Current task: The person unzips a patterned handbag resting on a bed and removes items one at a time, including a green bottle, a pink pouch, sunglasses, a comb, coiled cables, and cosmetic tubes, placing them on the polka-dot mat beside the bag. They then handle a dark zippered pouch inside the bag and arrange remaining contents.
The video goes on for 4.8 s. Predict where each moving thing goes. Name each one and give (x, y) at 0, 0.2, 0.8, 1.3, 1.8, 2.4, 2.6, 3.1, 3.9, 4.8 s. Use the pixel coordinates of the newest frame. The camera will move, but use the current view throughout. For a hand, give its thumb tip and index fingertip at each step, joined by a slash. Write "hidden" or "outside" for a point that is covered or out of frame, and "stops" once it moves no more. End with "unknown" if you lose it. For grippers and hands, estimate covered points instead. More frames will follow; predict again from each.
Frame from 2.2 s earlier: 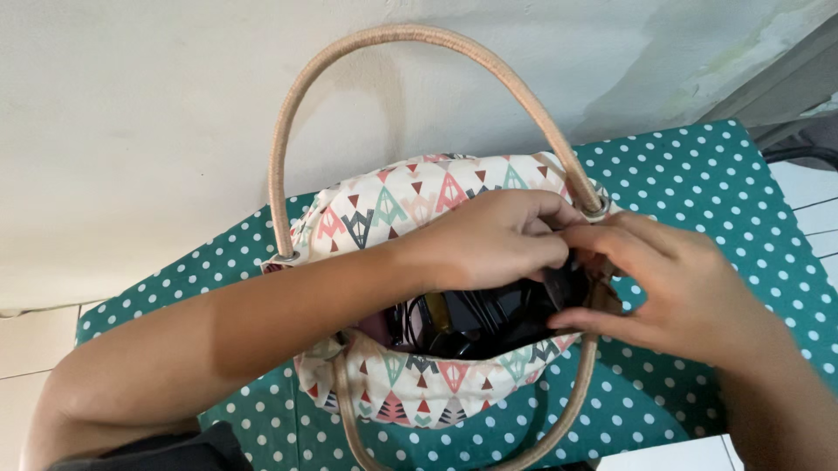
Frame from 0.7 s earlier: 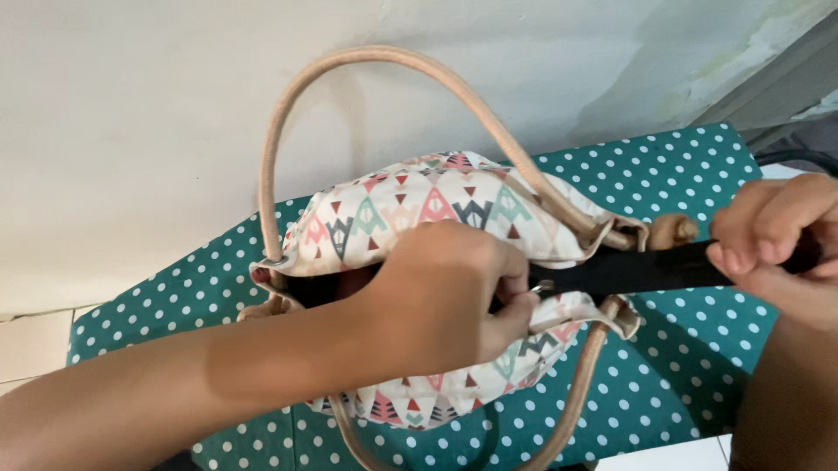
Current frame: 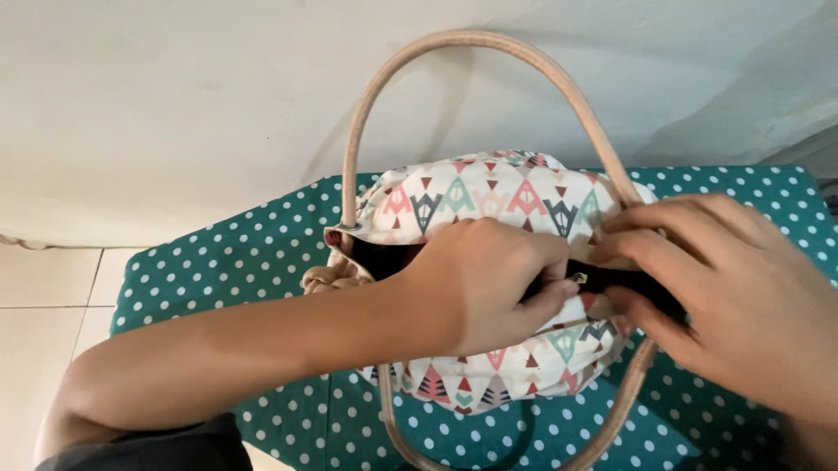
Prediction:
patterned handbag with tan rope handles: (491, 279) (490, 286) (481, 287) (491, 291) (527, 291) (534, 291) (512, 286) (517, 281) (513, 289) (504, 288)
left hand: (561, 292)/(536, 289) (560, 298)/(540, 291) (557, 304)/(535, 302) (464, 310)/(438, 315) (374, 296)/(338, 300) (346, 299)/(308, 307) (373, 270)/(358, 259) (374, 353)/(421, 285) (346, 349)/(366, 286) (392, 213)/(410, 170)
right hand: (634, 311)/(623, 259) (594, 321)/(613, 250) (589, 308)/(600, 274) (619, 323)/(629, 290) (662, 320)/(666, 290) (681, 319)/(680, 288) (673, 303)/(669, 280) (672, 391)/(619, 367) (666, 374)/(645, 345) (736, 178)/(714, 200)

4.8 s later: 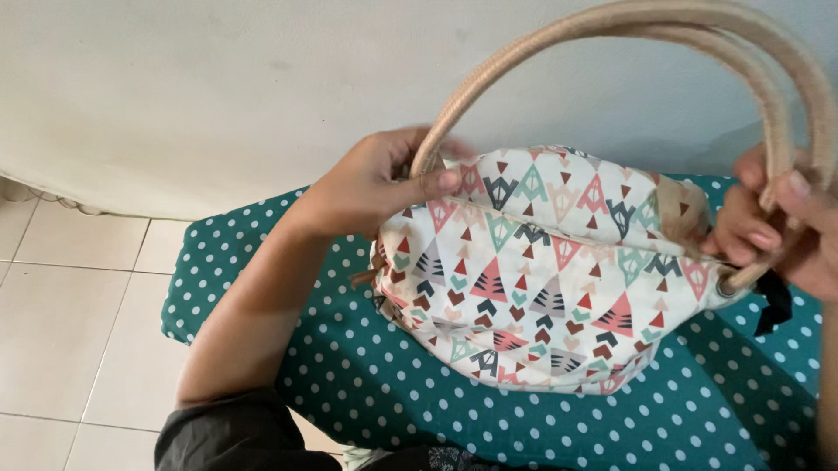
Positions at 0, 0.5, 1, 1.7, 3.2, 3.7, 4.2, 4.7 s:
patterned handbag with tan rope handles: (543, 264) (542, 269) (533, 277) (591, 273) (550, 284) (529, 281) (523, 277) (538, 270)
left hand: (454, 181)/(465, 148) (445, 250)/(472, 160) (427, 216)/(431, 209) outside (434, 47)/outside (472, 208)/(454, 30) (424, 315)/(477, 269) (496, 340)/(545, 240)
right hand: (772, 172)/(749, 194) (650, 312)/(660, 240) (722, 240)/(690, 237) outside (766, 135)/outside (640, 236)/(727, 133) (618, 306)/(572, 269) (688, 323)/(618, 261)

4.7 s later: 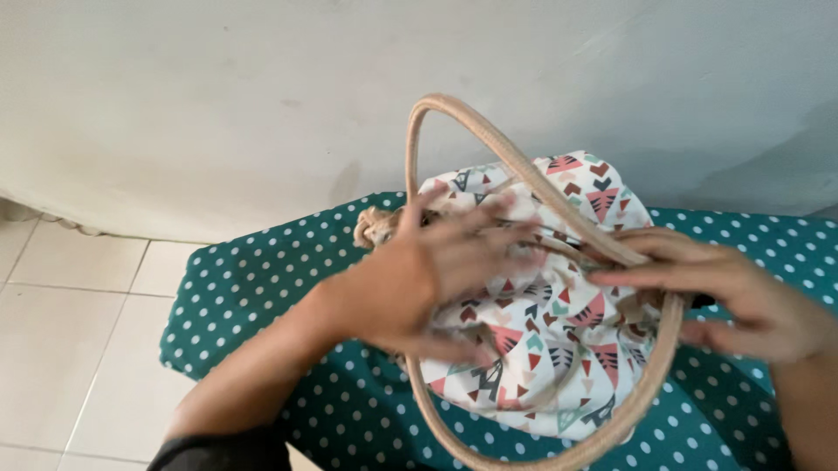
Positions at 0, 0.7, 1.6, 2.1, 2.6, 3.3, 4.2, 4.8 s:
patterned handbag with tan rope handles: (530, 290) (544, 287) (527, 281) (526, 291) (517, 292) (513, 297) (512, 292) (519, 291)
left hand: (489, 359)/(535, 261) (499, 405)/(534, 345) (501, 375)/(488, 352) (462, 267)/(451, 255) (419, 311)/(426, 294) (432, 323)/(443, 317) (412, 315)/(421, 304) (450, 299)/(452, 279)
right hand: (677, 342)/(607, 281) (702, 210)/(691, 179) (591, 342)/(570, 263) (565, 343)/(530, 302) (595, 339)/(544, 319) (471, 299)/(473, 272) (470, 300)/(462, 282) (491, 275)/(490, 261)

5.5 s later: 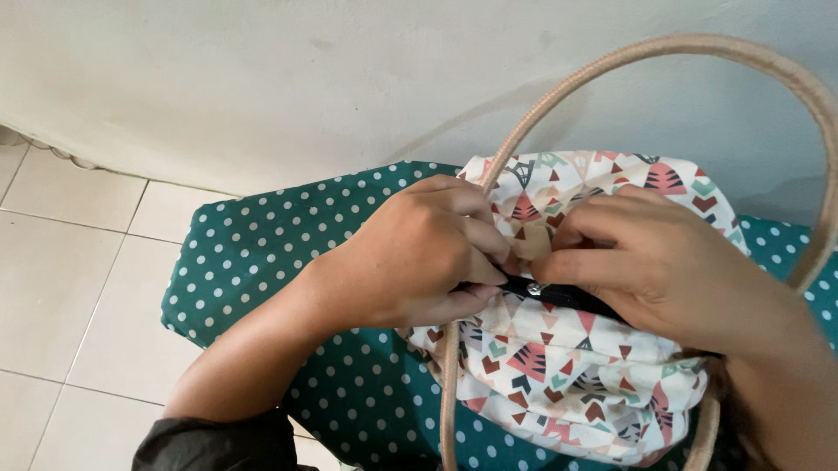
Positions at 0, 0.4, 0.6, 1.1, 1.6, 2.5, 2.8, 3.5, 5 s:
left hand: (489, 292)/(487, 282) (488, 297)/(500, 283) (526, 312)/(530, 290) (514, 302)/(511, 293) (500, 296)/(488, 290) (520, 307)/(546, 285) (525, 298)/(527, 287) (505, 294)/(518, 281) (685, 333)/(688, 314)
right hand: (570, 284)/(547, 276) (597, 294)/(569, 280) (586, 291)/(563, 280) (623, 298)/(590, 295) (656, 303)/(611, 296) (643, 331)/(626, 317) (656, 325)/(642, 308) (778, 317)/(754, 317) (804, 322)/(772, 321)

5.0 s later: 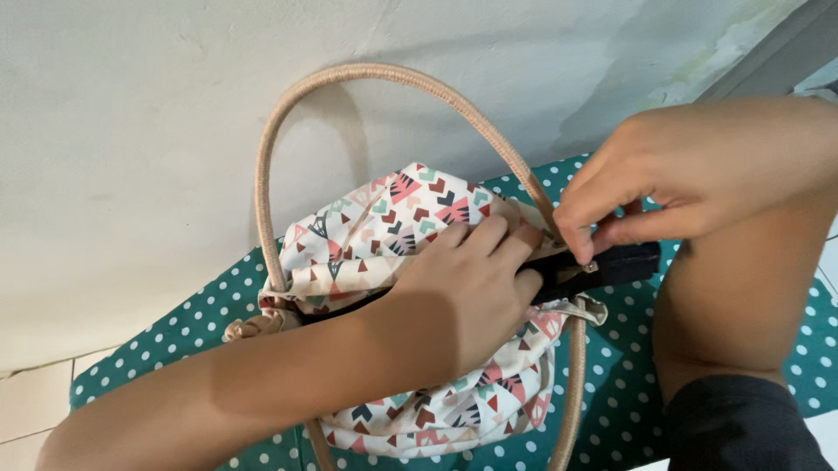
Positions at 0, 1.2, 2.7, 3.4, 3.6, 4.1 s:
patterned handbag with tan rope handles: (419, 307) (421, 312) (421, 300) (406, 306) (436, 302) (420, 299)
left hand: (515, 308)/(517, 287) (341, 306)/(403, 292) (331, 464)/(330, 334) (345, 435)/(333, 381) (346, 451)/(330, 431) (385, 416)/(378, 394)
right hand: (612, 251)/(594, 259) (500, 420)/(457, 347) (508, 325)/(473, 269) (522, 357)/(511, 332) (557, 371)/(531, 324) (547, 337)/(527, 305)

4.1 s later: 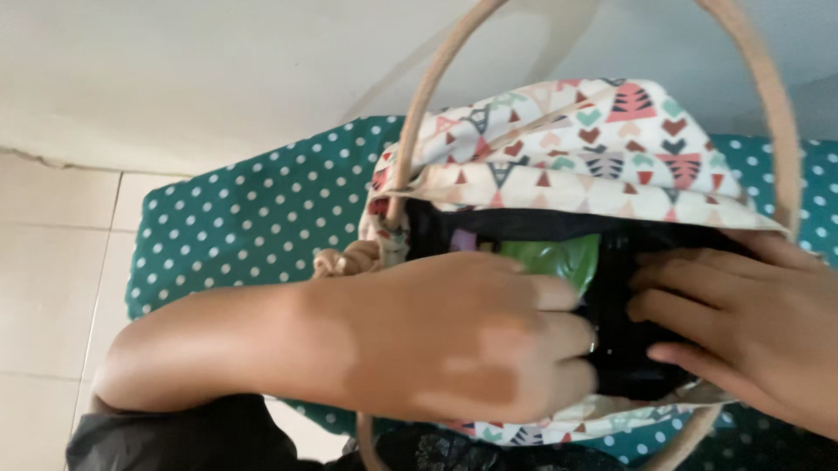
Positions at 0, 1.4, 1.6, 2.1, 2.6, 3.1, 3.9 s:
patterned handbag with tan rope handles: (566, 268) (551, 253) (556, 258) (562, 259) (550, 269) (546, 265) (518, 265)
green plastic bottle with lime cap: (557, 262) (557, 262) (557, 262) (557, 262) (543, 267) (551, 279) (709, 320)
left hand: (525, 399)/(523, 372) (409, 310)/(508, 160) (414, 274)/(482, 175) (441, 324)/(464, 198) (496, 227)/(530, 174) (518, 318)/(554, 187) (615, 343)/(650, 184)
right hand: (659, 350)/(645, 308) (640, 345)/(635, 164) (635, 347)/(637, 179) (613, 355)/(631, 214) (609, 298)/(594, 216) (585, 305)/(574, 197) (608, 322)/(686, 184)

